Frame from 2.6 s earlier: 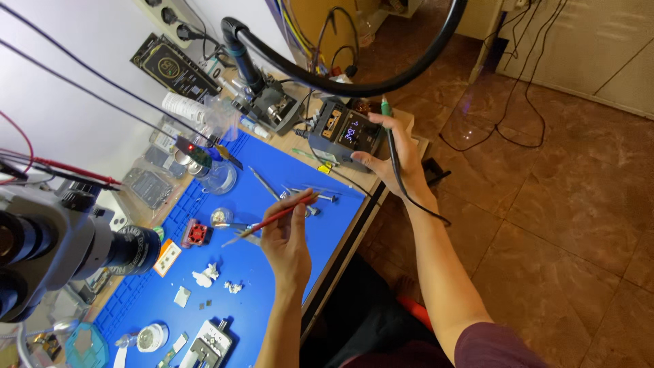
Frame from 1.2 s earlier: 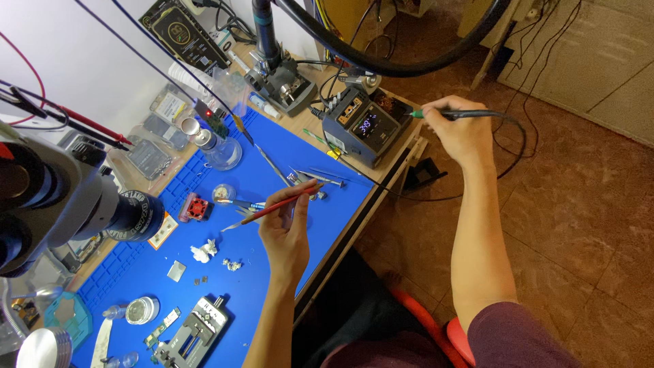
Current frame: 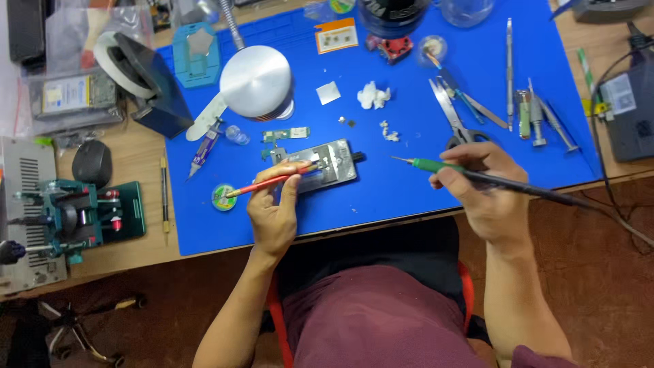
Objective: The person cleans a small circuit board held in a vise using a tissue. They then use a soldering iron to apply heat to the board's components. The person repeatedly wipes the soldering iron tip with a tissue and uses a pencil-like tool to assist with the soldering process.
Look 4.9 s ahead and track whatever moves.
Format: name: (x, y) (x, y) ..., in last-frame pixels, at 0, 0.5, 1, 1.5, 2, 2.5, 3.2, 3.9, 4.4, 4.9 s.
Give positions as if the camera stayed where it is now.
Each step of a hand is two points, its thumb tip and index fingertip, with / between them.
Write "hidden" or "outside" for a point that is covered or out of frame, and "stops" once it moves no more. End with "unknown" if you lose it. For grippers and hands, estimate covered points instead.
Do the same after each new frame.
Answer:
green and black soldering iron: (475, 177) (395, 181) (391, 183) (389, 183) (388, 184) stops
right hand: (442, 169)/(445, 157) (375, 174)/(382, 166) (370, 177)/(380, 171) (369, 177)/(377, 171) (368, 177)/(375, 171) stops

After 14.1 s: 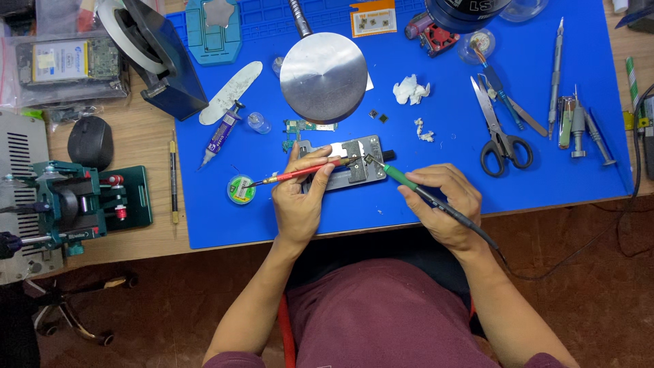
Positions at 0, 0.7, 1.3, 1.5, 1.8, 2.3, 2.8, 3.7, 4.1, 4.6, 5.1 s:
left hand: (332, 164)/(328, 163) (332, 164)/(328, 162) (333, 164)/(329, 163) (336, 165)/(332, 164) (338, 167)/(333, 166) stops

